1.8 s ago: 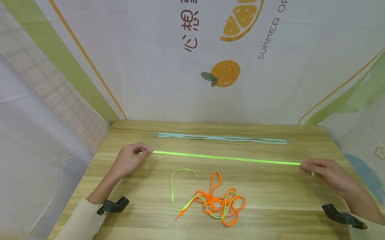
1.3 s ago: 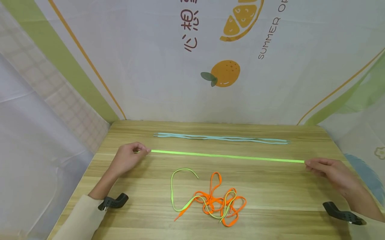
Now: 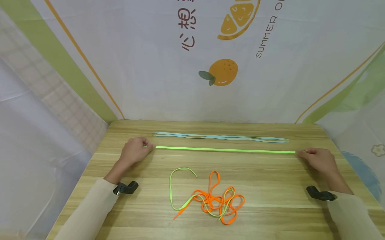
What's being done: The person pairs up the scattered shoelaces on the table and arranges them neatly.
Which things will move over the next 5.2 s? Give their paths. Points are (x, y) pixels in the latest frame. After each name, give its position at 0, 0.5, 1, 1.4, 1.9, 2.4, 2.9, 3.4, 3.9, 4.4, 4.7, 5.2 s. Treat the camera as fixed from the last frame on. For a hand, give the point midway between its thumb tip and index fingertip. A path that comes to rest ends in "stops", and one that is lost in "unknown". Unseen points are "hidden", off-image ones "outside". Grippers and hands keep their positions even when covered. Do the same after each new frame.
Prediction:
left hand: (150, 147) (150, 147) (150, 147) (150, 148) (151, 148) (150, 148) (140, 151) (158, 154) (176, 165) (182, 168) stops
right hand: (299, 153) (296, 152) (294, 152) (293, 153) (292, 151) (291, 150) (297, 150) (273, 154) (238, 189) (221, 220) stops

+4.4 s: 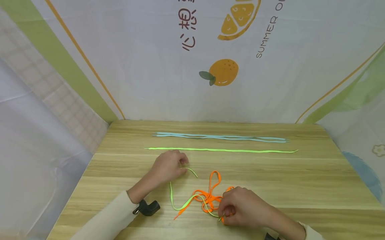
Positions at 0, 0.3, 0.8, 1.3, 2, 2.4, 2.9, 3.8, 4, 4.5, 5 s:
neon green shoelace: (197, 195) (198, 195) (197, 195) (197, 195) (197, 195) (202, 202) (208, 177) (215, 145) (215, 141) (218, 145) (221, 150)
left hand: (183, 168) (182, 169) (182, 170) (180, 170) (176, 166) (158, 156) (146, 148) (135, 141) (135, 140) (143, 139) (147, 146)
right hand: (222, 220) (221, 221) (222, 222) (222, 222) (236, 203) (269, 180) (298, 156) (307, 148) (307, 147) (308, 149) (303, 151)

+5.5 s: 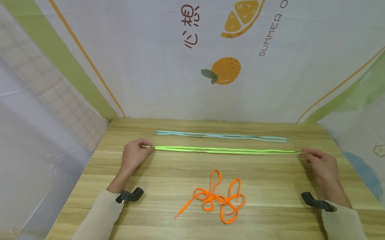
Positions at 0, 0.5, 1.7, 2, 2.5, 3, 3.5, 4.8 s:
left hand: (149, 147) (150, 147) (144, 146) (139, 145) (138, 144) (158, 146) (184, 179) (180, 196)
right hand: (298, 151) (296, 153) (298, 153) (301, 154) (295, 150) (266, 158) (241, 186) (240, 187)

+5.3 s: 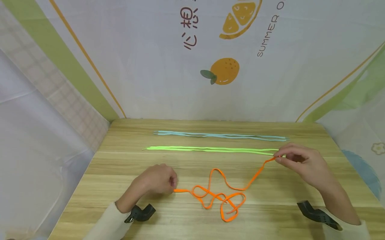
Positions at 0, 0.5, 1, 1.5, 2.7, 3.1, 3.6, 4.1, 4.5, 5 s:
orange shoelace: (217, 169) (218, 169) (218, 170) (221, 171) (240, 152) (237, 149) (235, 147) (231, 148) (229, 153) (229, 160)
left hand: (167, 190) (194, 192) (194, 194) (192, 195) (162, 158) (150, 152) (142, 148) (139, 146) (137, 150) (135, 159)
right hand: (274, 160) (280, 158) (283, 156) (290, 152) (333, 140) (333, 143) (332, 144) (320, 148) (315, 153) unknown

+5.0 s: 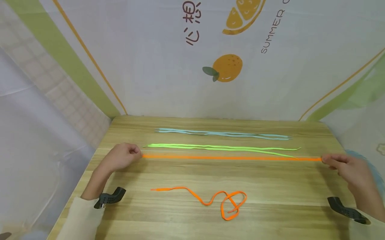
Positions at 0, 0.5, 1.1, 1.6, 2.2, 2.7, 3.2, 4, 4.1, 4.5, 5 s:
orange shoelace: (230, 158) (228, 167) stops
left hand: (136, 157) (136, 164) (141, 164) (142, 164) (145, 162) (163, 176) (169, 190) (164, 192) (163, 192) (162, 191) (159, 184)

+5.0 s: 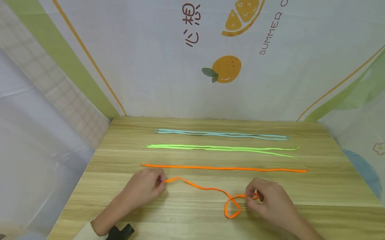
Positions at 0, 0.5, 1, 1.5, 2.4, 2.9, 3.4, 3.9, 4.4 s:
orange shoelace: (224, 192) (226, 195) (226, 193) (229, 175) (232, 175) (231, 177) (229, 175) (228, 172) (227, 172)
left hand: (159, 184) (153, 179) (142, 174) (138, 171) (139, 172) (138, 172) (139, 172) (138, 170) (137, 169)
right hand: (247, 199) (271, 186) (298, 173) (333, 176) (339, 182) (332, 180) (324, 177) (319, 174) (316, 173)

